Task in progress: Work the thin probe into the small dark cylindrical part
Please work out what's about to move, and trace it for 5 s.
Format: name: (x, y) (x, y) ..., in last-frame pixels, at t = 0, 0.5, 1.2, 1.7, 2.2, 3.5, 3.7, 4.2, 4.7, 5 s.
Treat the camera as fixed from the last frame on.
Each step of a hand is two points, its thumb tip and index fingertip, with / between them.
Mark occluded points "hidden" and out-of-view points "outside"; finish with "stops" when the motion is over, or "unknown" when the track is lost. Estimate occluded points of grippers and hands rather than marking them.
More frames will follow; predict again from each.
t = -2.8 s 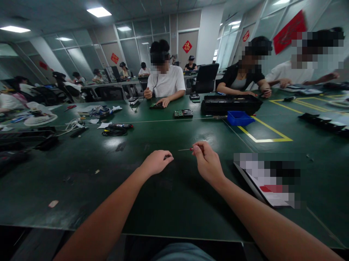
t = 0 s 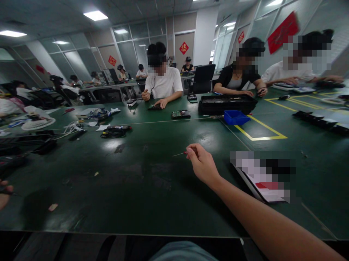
dark cylindrical connector: hidden (61, 158) (154, 146) (167, 158) stops

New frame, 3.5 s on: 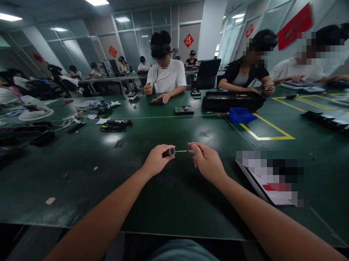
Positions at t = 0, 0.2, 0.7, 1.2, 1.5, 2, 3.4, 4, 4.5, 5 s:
right hand: (193, 145)/(187, 146) (193, 149)/(188, 143) (192, 149)/(187, 143) (194, 145)/(192, 145) (198, 142)/(193, 145) (198, 141)/(194, 144) (200, 139)/(197, 144) (197, 142)/(193, 145) (193, 147)/(190, 147) (193, 147)/(190, 147)

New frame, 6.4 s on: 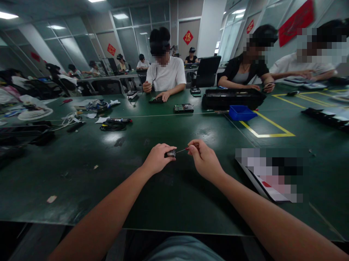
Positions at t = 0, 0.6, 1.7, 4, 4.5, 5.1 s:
dark cylindrical connector: (171, 153) (166, 146) (154, 141) hidden hidden hidden
dark cylindrical connector: hidden hidden hidden (46, 151) (122, 135) (168, 150)
left hand: (174, 158)/(177, 148) (171, 149)/(169, 141) (160, 138)/(162, 140) (50, 143)/(54, 140) (123, 129)/(127, 122) (169, 155)/(174, 147)

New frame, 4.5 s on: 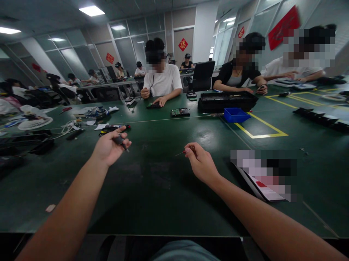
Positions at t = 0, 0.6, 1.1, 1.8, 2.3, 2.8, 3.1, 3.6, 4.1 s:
dark cylindrical connector: (120, 141) (166, 154) (166, 153) (167, 153) stops
left hand: (120, 135)/(124, 129) (166, 159)/(171, 151) (169, 157)/(172, 148) (170, 157)/(172, 148) stops
right hand: (186, 149)/(184, 150) (185, 150)/(182, 150) (190, 145)/(187, 144) (189, 146)/(186, 145) (189, 146)/(187, 145) (183, 149)/(190, 158) (182, 152)/(186, 156) (184, 155)/(180, 152) (188, 151)/(182, 148)

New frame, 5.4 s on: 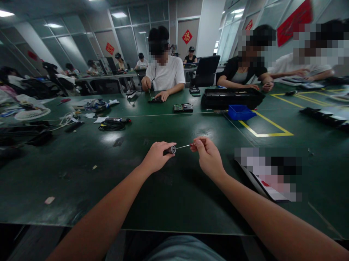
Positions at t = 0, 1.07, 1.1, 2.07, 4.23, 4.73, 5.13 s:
dark cylindrical connector: (171, 150) (165, 144) (165, 144) (162, 144) hidden hidden hidden
dark cylindrical connector: hidden hidden hidden hidden (54, 152) (125, 138) (165, 148)
left hand: (174, 154)/(177, 145) (169, 149)/(170, 140) (169, 149)/(170, 140) (167, 144)/(167, 144) (59, 149)/(57, 141) (127, 132)/(131, 125) (166, 148)/(173, 141)

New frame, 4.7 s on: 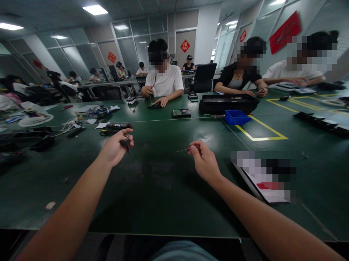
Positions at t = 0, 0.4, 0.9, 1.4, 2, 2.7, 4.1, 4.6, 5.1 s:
thin red-handled screwdriver: (187, 149) (187, 149) (184, 157) (184, 151) (184, 150) (183, 153) (184, 152) stops
dark cylindrical connector: (125, 143) (164, 152) (168, 158) stops
left hand: (128, 138)/(131, 131) (165, 153)/(171, 146) (169, 162)/(175, 155) (169, 159)/(173, 150) stops
right hand: (192, 146)/(189, 147) (192, 146)/(190, 147) (186, 149)/(186, 154) (188, 148)/(186, 147) (190, 147)/(188, 147) (184, 150)/(190, 158) (188, 150)/(187, 147) (195, 143)/(192, 148) (192, 145)/(189, 147)

